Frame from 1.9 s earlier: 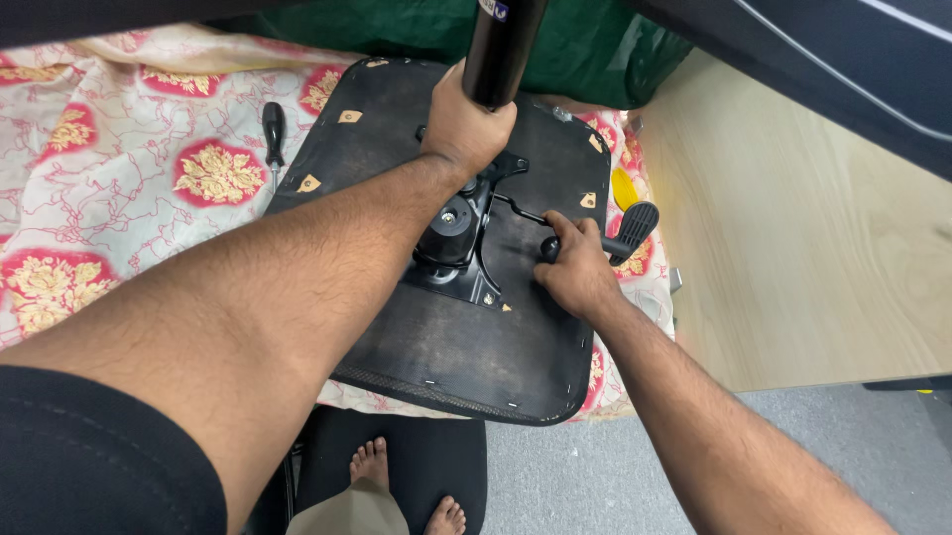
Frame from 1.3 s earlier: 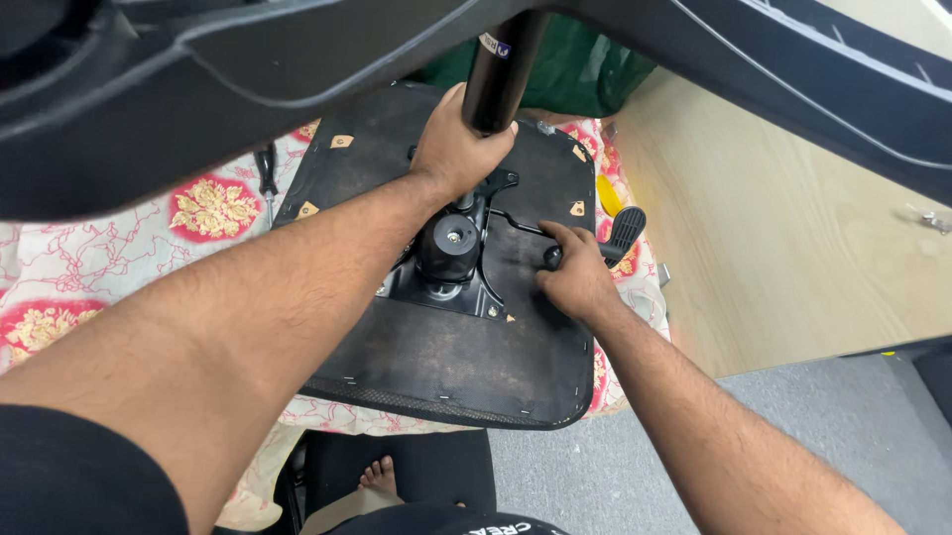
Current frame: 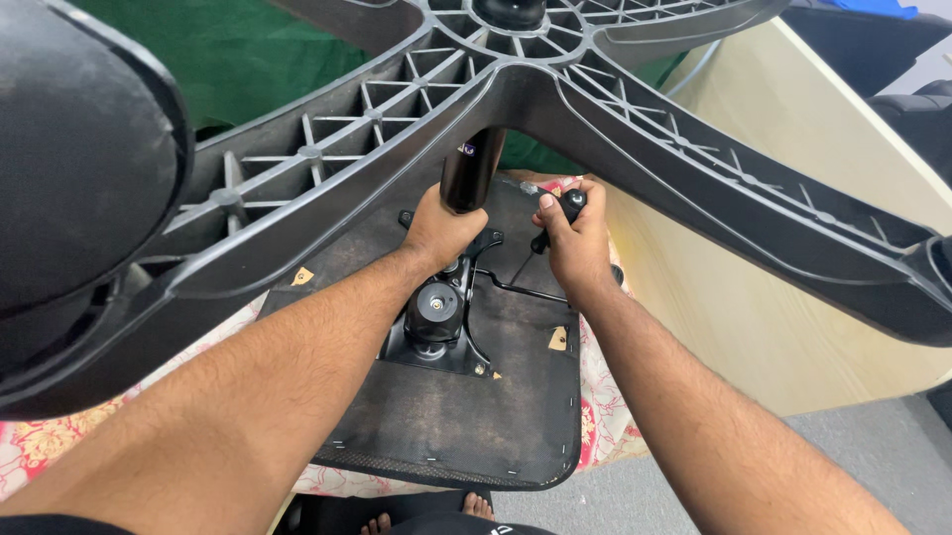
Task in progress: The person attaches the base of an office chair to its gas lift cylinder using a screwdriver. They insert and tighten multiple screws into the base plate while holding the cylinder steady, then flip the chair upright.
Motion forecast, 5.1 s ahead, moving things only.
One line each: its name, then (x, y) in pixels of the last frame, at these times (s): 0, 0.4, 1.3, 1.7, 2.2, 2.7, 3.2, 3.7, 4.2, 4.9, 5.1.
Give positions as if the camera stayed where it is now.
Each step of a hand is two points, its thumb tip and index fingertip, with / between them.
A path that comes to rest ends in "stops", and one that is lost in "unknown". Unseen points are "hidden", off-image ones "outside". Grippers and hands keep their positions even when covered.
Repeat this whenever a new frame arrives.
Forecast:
black-handled screwdriver: (544, 235) (546, 238) (541, 240) (536, 247) (530, 250) (525, 250) (520, 235) (473, 198) (429, 164) stops
left hand: (478, 214)/(475, 207) (486, 225)/(465, 194) (394, 228)/(396, 224) (385, 207)/(392, 206) (393, 218)/(398, 213) (399, 221)/(400, 218) stops
right hand: (545, 197)/(562, 189) (544, 201)/(564, 189) (542, 200)/(560, 191) (537, 208)/(554, 199) (530, 214)/(544, 203) (524, 214)/(537, 205) (518, 204)/(541, 189) (459, 136)/(466, 114) (457, 128)/(445, 133) (483, 110)/(452, 118) (453, 117)/(444, 116)

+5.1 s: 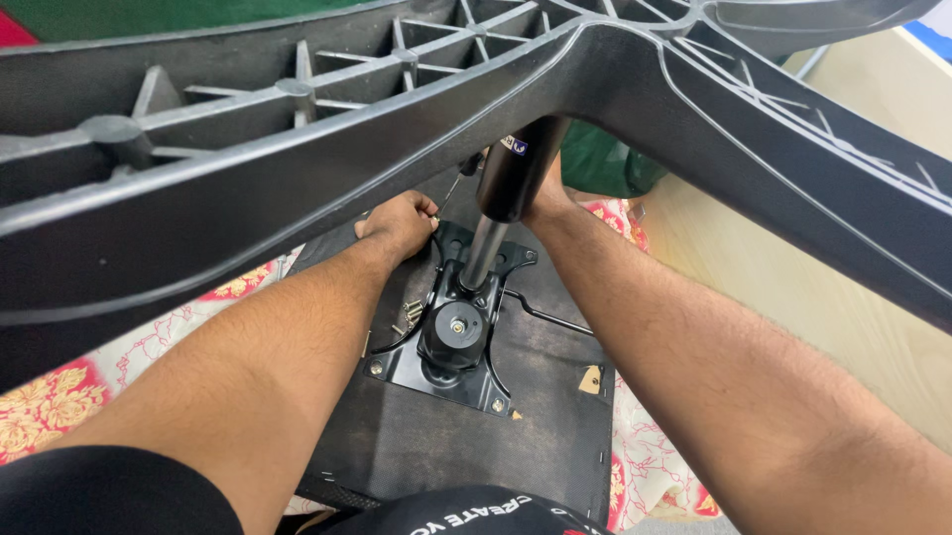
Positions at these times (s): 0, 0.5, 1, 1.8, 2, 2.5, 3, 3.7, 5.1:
black-handled screwdriver: (470, 165) (464, 164) (458, 172) (467, 161) (464, 160) (463, 164) (448, 165) (582, 194) (663, 327)
right hand: (509, 114)/(497, 112) (503, 123)/(498, 120) (517, 113)/(504, 112) (518, 101)/(499, 102) (509, 109)/(496, 115) (517, 107)/(497, 115) (464, 128)/(463, 120) (615, 166)/(621, 161) (708, 327)/(733, 303)

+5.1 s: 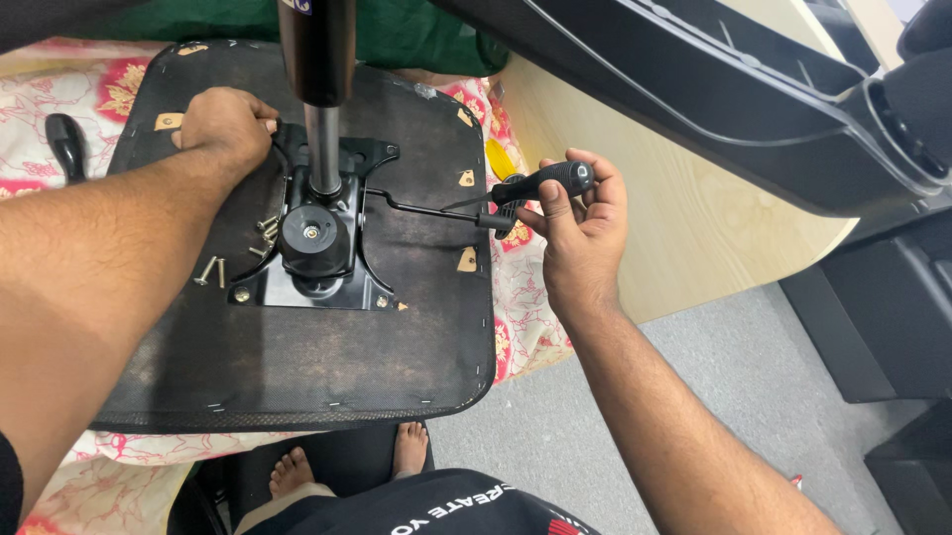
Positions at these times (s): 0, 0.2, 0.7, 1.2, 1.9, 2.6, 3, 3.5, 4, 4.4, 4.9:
black-handled screwdriver: (513, 190) (515, 193) (538, 204) (456, 82) (432, 85) (427, 94) (421, 143) (450, 122) (480, 113) (537, 166) (507, 197)
left hand: (272, 123)/(278, 117) (272, 138)/(270, 116) (230, 189)/(208, 134) (389, 112)/(361, 111) (381, 102)/(368, 99) (384, 97)/(359, 59) (370, 102)/(365, 83) (364, 89)/(338, 19) (380, 113)/(331, 37) (219, 221)/(216, 185) (237, 279)/(251, 259)
right hand: (549, 180)/(571, 154) (548, 178)/(570, 150) (604, 157)/(597, 160) (473, 21)/(492, 17) (432, 34)/(450, 20) (429, 40)/(448, 24) (418, 123)/(444, 116) (462, 95)/(484, 86) (510, 79)/(535, 72) (575, 133)/(601, 129) (542, 163)/(566, 157)

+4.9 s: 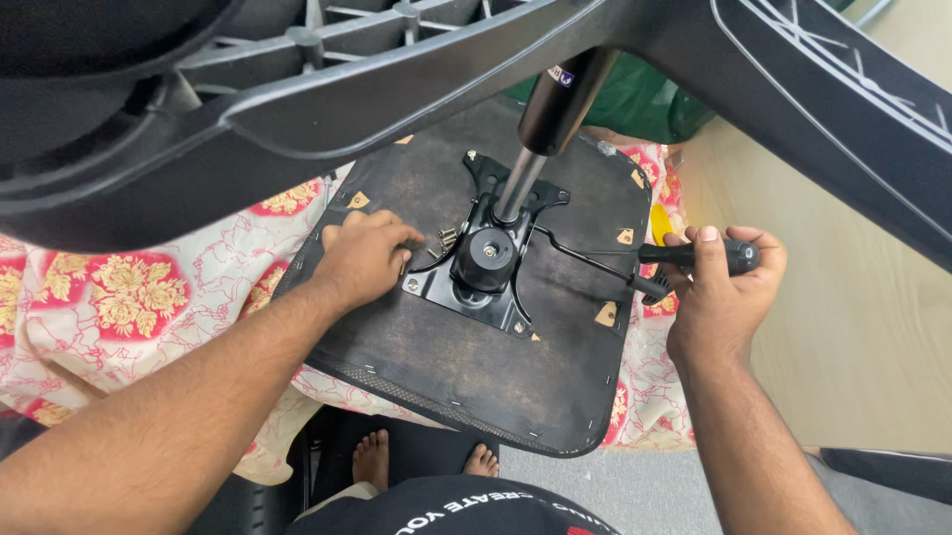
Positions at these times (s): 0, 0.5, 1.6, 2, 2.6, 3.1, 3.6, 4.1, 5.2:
black-handled screwdriver: (663, 254) (664, 257) (598, 235) (591, 225) (593, 174) (575, 179) (574, 178) (645, 170) (615, 150)
metal screw: hidden (439, 243) (552, 225) (547, 218) (567, 182) (560, 190) (552, 190) (556, 190) (565, 192)
left hand: (408, 257)/(421, 245) (429, 259)/(431, 259) (545, 225)/(543, 221) (541, 219)/(539, 218) (542, 174)/(524, 146) (538, 178)/(523, 155) (538, 177)/(521, 157) (539, 181)/(524, 159) (546, 180)/(529, 159)
right hand: (711, 232)/(737, 232) (710, 235)/(736, 236) (552, 237)/(557, 218) (561, 228)/(562, 210) (576, 188)/(584, 177) (566, 197)/(572, 185) (555, 197)/(574, 189) (650, 135)/(660, 107) (628, 135)/(633, 110)

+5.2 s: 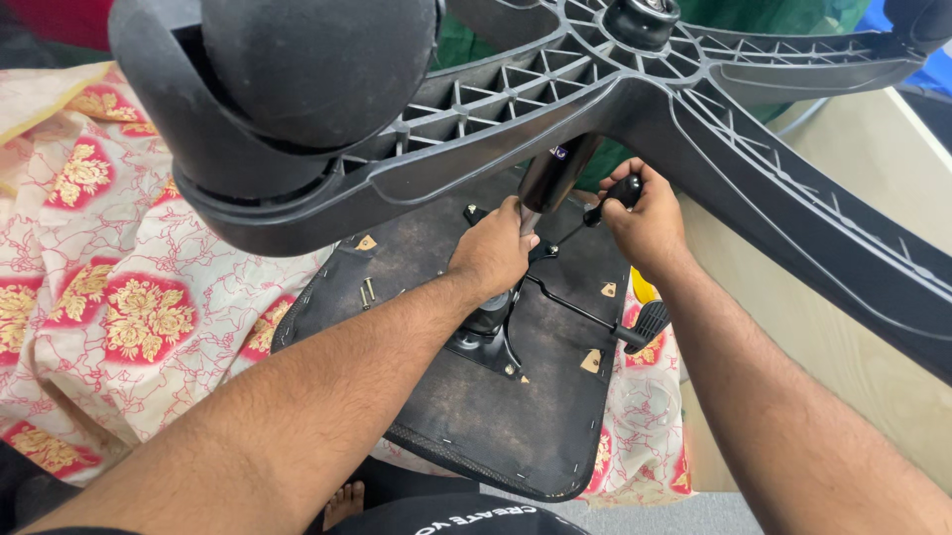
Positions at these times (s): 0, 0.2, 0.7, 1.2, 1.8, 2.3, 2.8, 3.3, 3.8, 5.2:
right hand: (607, 201)/(611, 181) (604, 202)/(607, 183) (605, 200)/(607, 181) (613, 191)/(612, 175) (634, 179)/(628, 197) (583, 195)/(582, 176) (597, 194)/(598, 177) (593, 195)/(594, 178) (599, 186)/(586, 170) (606, 187)/(610, 171)

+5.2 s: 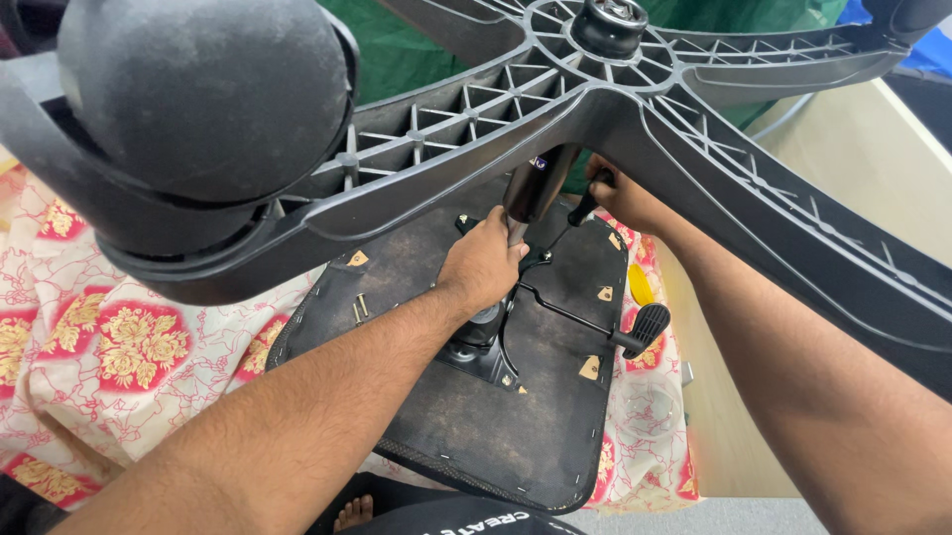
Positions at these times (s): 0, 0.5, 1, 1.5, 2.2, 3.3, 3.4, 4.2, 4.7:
right hand: (595, 192)/(599, 176) (548, 187)/(554, 160) (567, 177)/(572, 182) (596, 182)/(605, 173) (593, 190)/(600, 174) (594, 196)/(595, 180) (588, 197)/(594, 182) (575, 171)/(587, 151) (565, 179)/(589, 158)

